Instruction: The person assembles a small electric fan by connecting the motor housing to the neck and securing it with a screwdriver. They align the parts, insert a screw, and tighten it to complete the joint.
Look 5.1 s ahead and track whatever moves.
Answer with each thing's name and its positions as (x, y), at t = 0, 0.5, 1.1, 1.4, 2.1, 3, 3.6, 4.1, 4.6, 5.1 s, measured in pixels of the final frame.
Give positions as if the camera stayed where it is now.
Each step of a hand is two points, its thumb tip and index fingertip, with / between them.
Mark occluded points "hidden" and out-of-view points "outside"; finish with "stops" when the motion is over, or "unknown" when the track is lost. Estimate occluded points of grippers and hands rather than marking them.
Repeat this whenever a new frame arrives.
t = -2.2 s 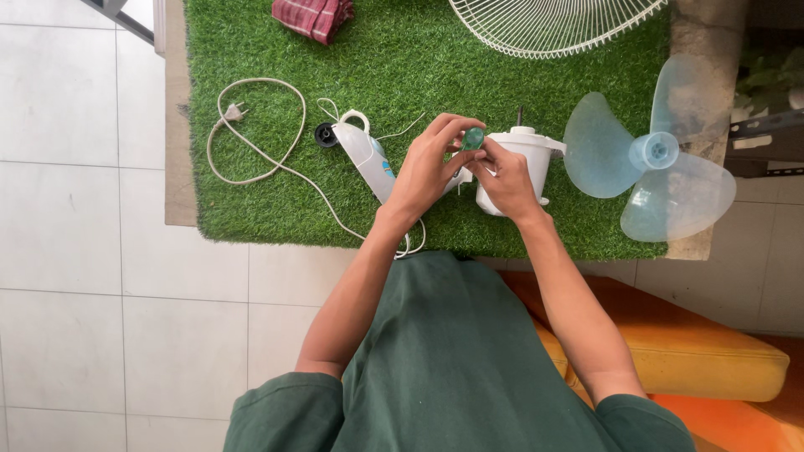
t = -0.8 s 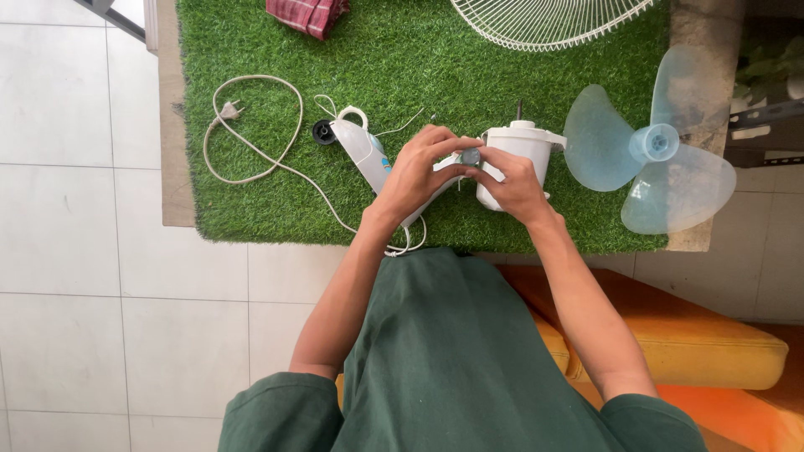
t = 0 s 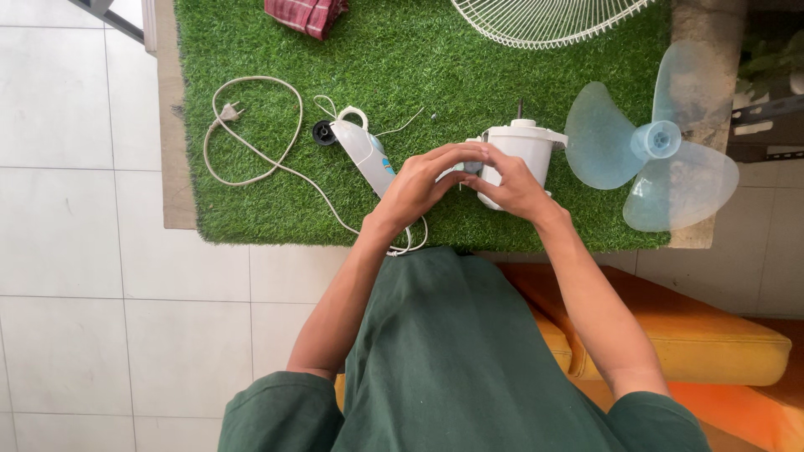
left hand: (466, 179)/(482, 154) (483, 181)/(476, 155) (478, 194)/(492, 169) (486, 189)/(477, 152) (478, 181)/(477, 150) (478, 171)/(460, 144) (468, 185)/(478, 162) (482, 182)/(468, 158) (465, 178)/(482, 148) (478, 190)/(471, 163)

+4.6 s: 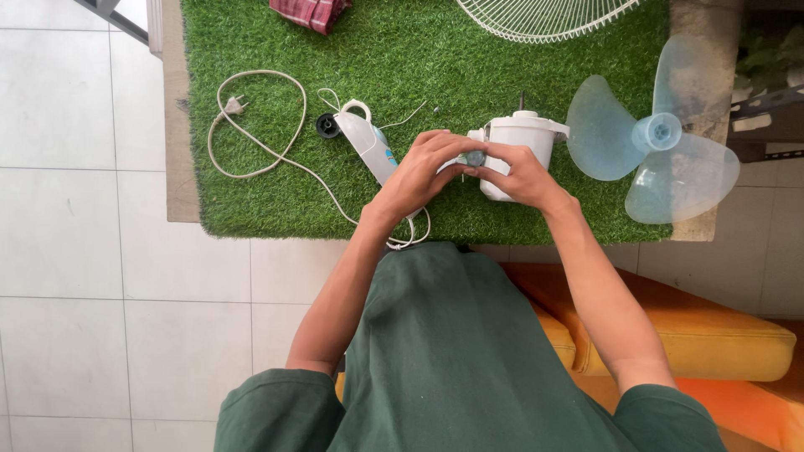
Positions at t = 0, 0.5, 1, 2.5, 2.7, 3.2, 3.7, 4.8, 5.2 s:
green-handled screwdriver: (472, 158) (468, 170) (468, 164) (472, 162) (471, 167) (466, 155) (468, 162) (480, 174) (479, 178)
left hand: (466, 172)/(483, 141) (479, 183)/(472, 156) (456, 177)/(485, 146) (476, 174)/(482, 147) (463, 179)/(488, 146) (484, 166)/(461, 139) (464, 176)/(476, 147) (475, 187)/(492, 157) (452, 191)/(443, 134)
right hand: (474, 175)/(469, 148) (456, 179)/(471, 159) (468, 177)/(467, 151) (465, 167)/(476, 150) (461, 175)/(467, 147) (468, 166)/(470, 147) (465, 183)/(459, 152) (476, 186)/(471, 160) (463, 186)/(469, 166)

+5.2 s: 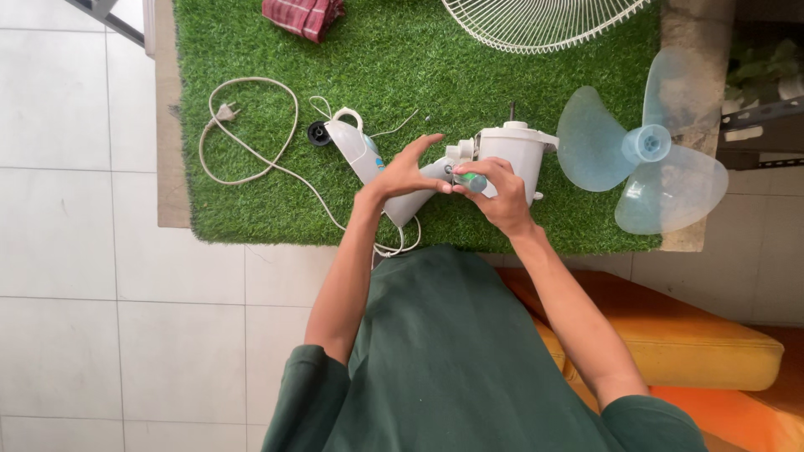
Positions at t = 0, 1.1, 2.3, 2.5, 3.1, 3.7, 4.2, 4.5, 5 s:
green-handled screwdriver: (471, 181) (476, 218) (494, 223) (495, 226) (473, 203) (485, 217) (473, 206) (470, 205) (476, 196)
white fan neck with motor housing: (402, 203) (377, 183) (381, 173) (378, 174) (378, 185) (374, 196) (377, 197) stops
left hand: (446, 194)/(437, 137) (453, 191)/(440, 167) stops
right hand: (455, 189)/(461, 170) (475, 239)/(484, 213) (506, 239)/(508, 237) (514, 239)/(510, 239) (480, 216)/(488, 205) (499, 219)/(492, 223) (470, 212)/(468, 196) (463, 223)/(459, 196) (492, 214)/(487, 211)

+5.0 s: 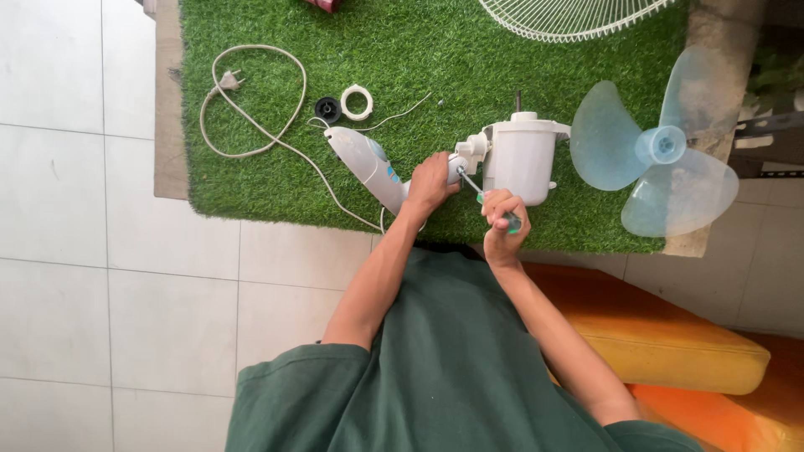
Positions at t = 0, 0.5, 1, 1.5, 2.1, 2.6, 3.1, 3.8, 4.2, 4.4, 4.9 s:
green-handled screwdriver: (487, 201) (472, 206) (479, 203) (484, 194) (479, 195) (477, 196) (480, 192) (472, 194) (483, 196) stops
white fan neck with motor housing: (396, 197) (380, 198) (383, 199) (380, 191) (375, 187) stops
right hand: (503, 223)/(496, 216) (482, 229)/(478, 208) (477, 204)/(499, 199) (494, 207)/(500, 190) (477, 206)/(499, 199) (490, 219)/(487, 191) (486, 206)/(499, 187) (473, 207)/(494, 197) (493, 214)/(507, 188) (506, 219)/(504, 184) (479, 201)/(503, 197)

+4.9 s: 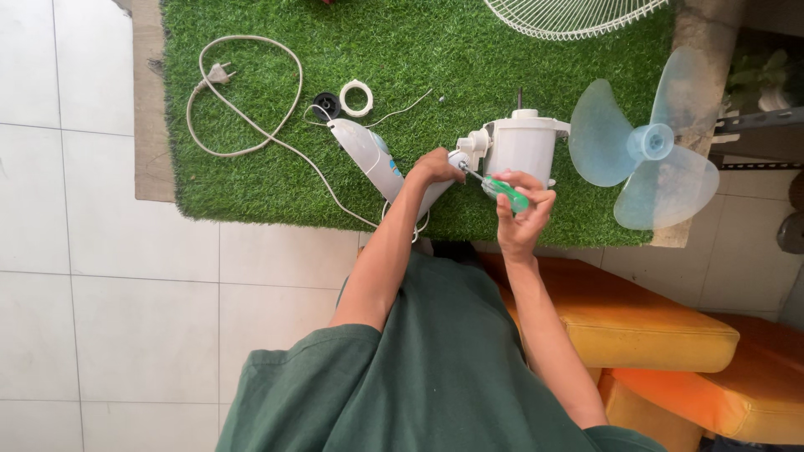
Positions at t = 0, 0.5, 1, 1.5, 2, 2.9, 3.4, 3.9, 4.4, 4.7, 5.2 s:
green-handled screwdriver: (498, 190) (501, 187) (507, 187) (506, 186) (517, 185) (506, 166) (505, 170) (507, 175) (504, 178) (502, 180) (504, 196)
white fan neck with motor housing: (394, 187) (394, 186) (395, 184) (430, 176) stops
left hand: (462, 181)/(447, 168) (461, 181)/(448, 169) (464, 180)/(447, 153) (499, 199)/(498, 163) (506, 195)/(511, 173) (506, 180)/(501, 156) (496, 182)/(501, 157) (499, 187)/(504, 165) (493, 192)/(508, 166) (502, 197)/(507, 159) (494, 208)/(501, 187)
right hand: (499, 199)/(521, 194) (527, 201)/(514, 177) (508, 189)/(523, 182) (508, 187)/(513, 177) (521, 192)/(524, 158) (502, 172)/(521, 157) (512, 183)/(516, 157) (504, 181)/(533, 172) (502, 190)/(521, 172) (498, 192)/(526, 178) (499, 218)/(507, 189)

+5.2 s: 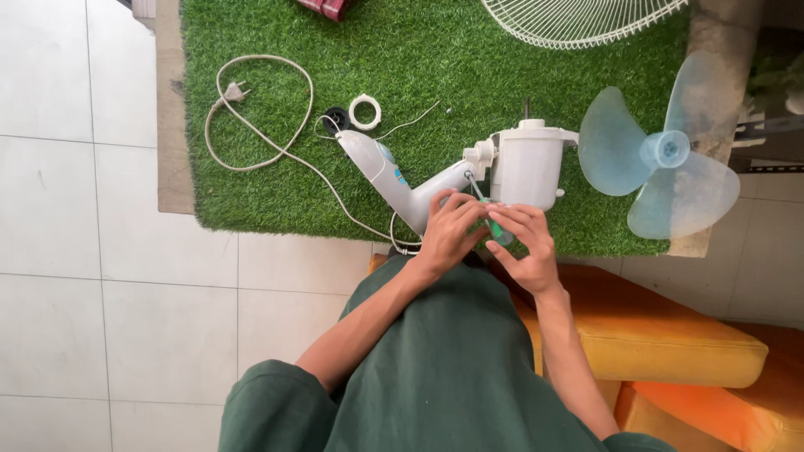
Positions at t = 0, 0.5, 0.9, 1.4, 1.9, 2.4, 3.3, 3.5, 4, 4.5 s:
green-handled screwdriver: (494, 220) (492, 210) (494, 202) stops
left hand: (487, 230)/(491, 210) (494, 228)/(493, 199) (491, 218)/(499, 196) (492, 219)/(492, 195) (487, 214)/(499, 188) (495, 217)/(489, 197) (494, 219)/(492, 194) (491, 217)/(485, 201) (492, 215)/(496, 190) (492, 215)/(488, 196)
right hand: (488, 242)/(494, 214) (485, 229)/(511, 212) (507, 231)/(509, 203) (487, 229)/(510, 208) (500, 220)/(504, 196) (482, 226)/(510, 205) (482, 228)/(505, 207) (483, 225)/(508, 202) (496, 219)/(507, 199) (483, 222)/(513, 203)

